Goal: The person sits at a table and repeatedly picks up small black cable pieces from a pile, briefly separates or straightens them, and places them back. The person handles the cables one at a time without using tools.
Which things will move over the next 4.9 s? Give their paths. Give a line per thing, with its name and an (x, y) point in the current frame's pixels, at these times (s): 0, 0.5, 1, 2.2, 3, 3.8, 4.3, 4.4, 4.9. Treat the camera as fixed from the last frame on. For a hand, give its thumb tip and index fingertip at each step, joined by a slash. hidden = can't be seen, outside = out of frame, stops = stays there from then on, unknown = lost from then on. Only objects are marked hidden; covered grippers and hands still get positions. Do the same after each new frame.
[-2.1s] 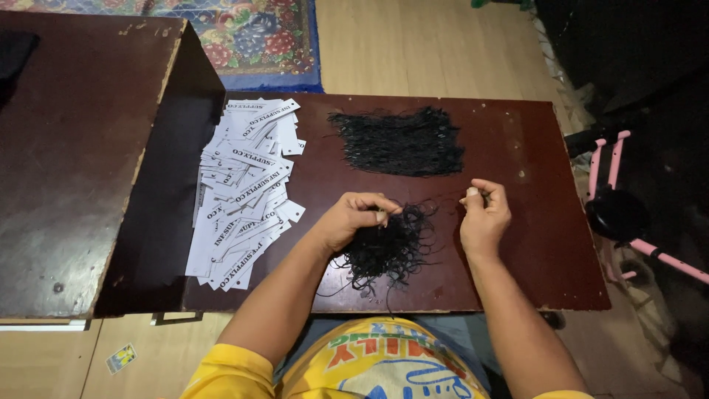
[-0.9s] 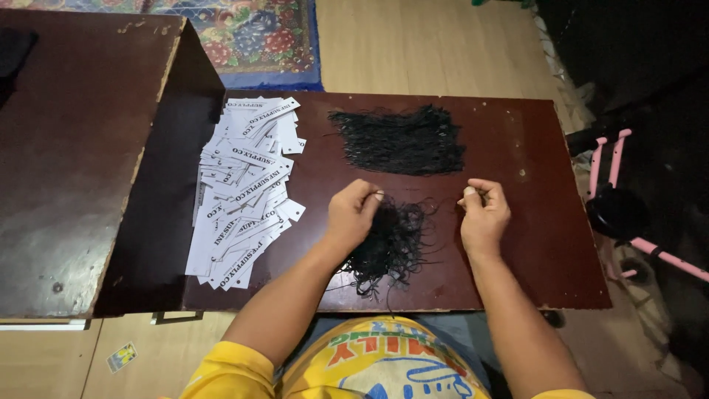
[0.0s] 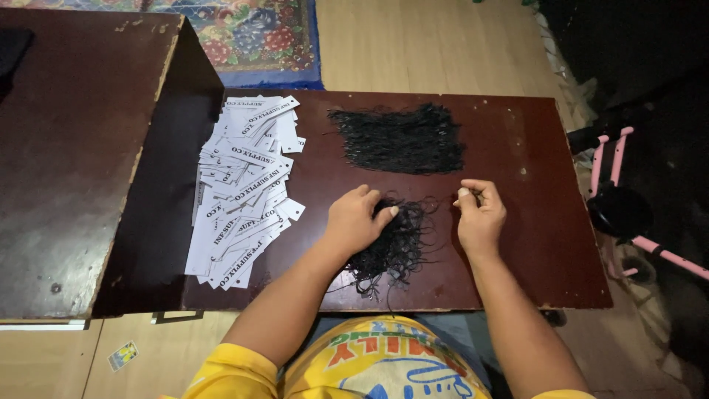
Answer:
thin black cable piece: (423, 201) (421, 200) (419, 210) (404, 182) stops
left hand: (395, 210)/(379, 202) (397, 209)/(394, 185) (403, 217)/(399, 215) (357, 179)/(351, 174) (348, 182)/(350, 172) (363, 186)/(358, 171) (363, 188)/(357, 167) stops

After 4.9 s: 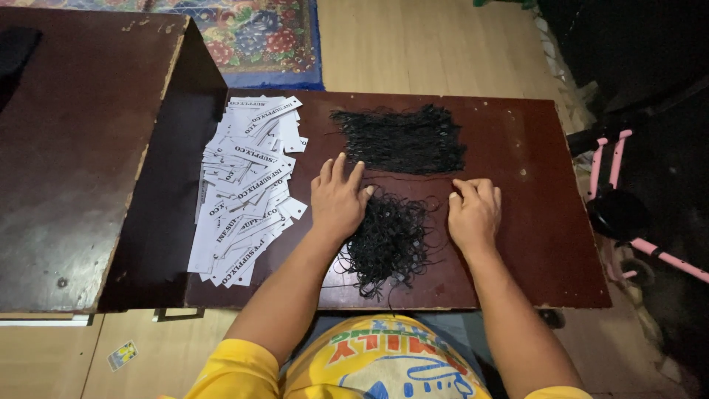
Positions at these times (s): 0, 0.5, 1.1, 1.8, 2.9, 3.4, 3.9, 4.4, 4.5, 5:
left hand: (370, 189)/(360, 163) (392, 204)/(385, 180) (408, 208)/(399, 187) (396, 210)/(389, 190) (372, 183)/(372, 170) (389, 192)/(376, 172) (381, 188)/(376, 175) (379, 203)/(381, 192) stops
right hand: (454, 195)/(454, 182) (452, 191)/(454, 176) (418, 208)/(422, 190) (446, 197)/(442, 187) (472, 186)/(470, 175) (438, 191)/(441, 175) (469, 187)/(465, 179) (437, 210)/(433, 198) (431, 213)/(428, 204) (430, 206)/(431, 207)

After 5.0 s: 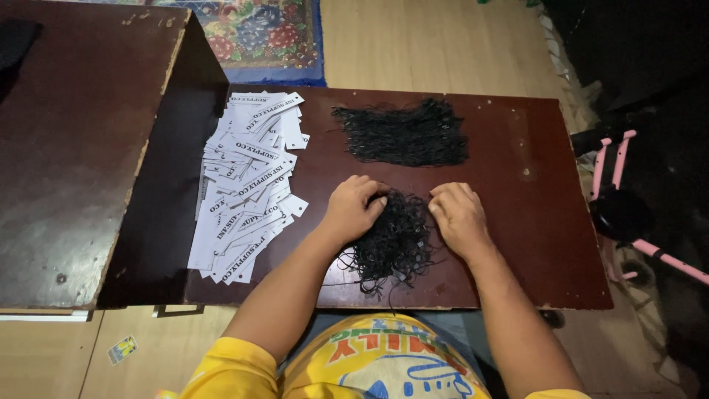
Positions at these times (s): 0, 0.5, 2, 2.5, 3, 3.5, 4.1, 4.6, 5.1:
thin black cable piece: hidden (429, 199) (433, 198) (415, 202) (415, 213) (414, 191) (399, 184) (417, 192) (417, 196)
left hand: (384, 200)/(385, 192) (405, 236)/(411, 210) (396, 206)/(393, 202) (397, 209)/(393, 170) (409, 223)/(405, 222) (384, 193)/(382, 200) (352, 168)/(354, 177) (380, 190)/(372, 194) (384, 198)/(377, 162)
right hand: (432, 204)/(434, 205) (461, 188)/(462, 186) (476, 184)/(480, 180) (437, 202)/(436, 196) (434, 202)/(433, 195) (451, 194)/(448, 185) (445, 197)/(446, 195) (461, 188)/(462, 181) (448, 196)/(449, 189)

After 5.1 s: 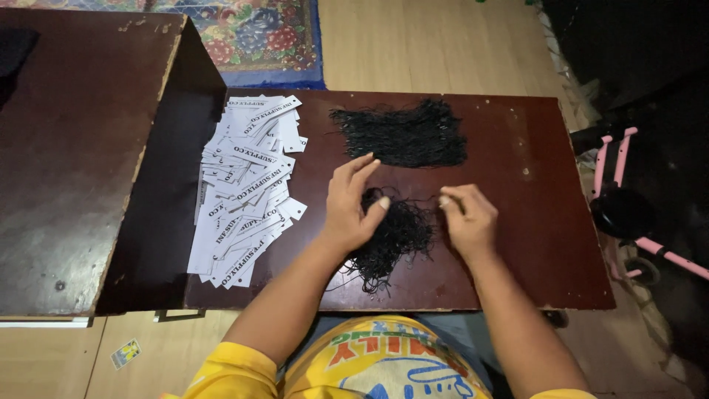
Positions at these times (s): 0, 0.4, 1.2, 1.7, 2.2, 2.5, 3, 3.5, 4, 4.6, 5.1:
thin black cable piece: (414, 198) (401, 196) (411, 180) (411, 180) (410, 180) (408, 179) stops
left hand: (381, 201)/(373, 165) (411, 229)/(416, 215) (364, 176)/(358, 177) (360, 173)/(354, 173) (363, 174)/(355, 175) (364, 176)/(354, 176) (362, 175)/(356, 175) (365, 177)/(359, 177) (365, 175)/(357, 175) (363, 177)/(358, 175) (364, 180)/(360, 180)
right hand: (446, 198)/(447, 191) (426, 211)/(424, 209) (465, 183)/(472, 179) (465, 185)/(466, 181) (457, 187)/(455, 178) (449, 190)/(452, 177) stops

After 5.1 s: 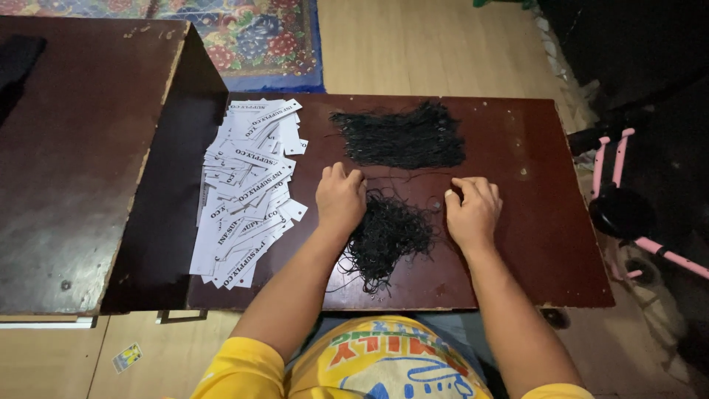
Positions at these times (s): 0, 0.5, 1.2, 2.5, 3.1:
left hand: (364, 182)/(360, 182) (364, 185)/(360, 183) (364, 187)/(360, 174) (376, 190)/(355, 161) (375, 190)/(353, 158)

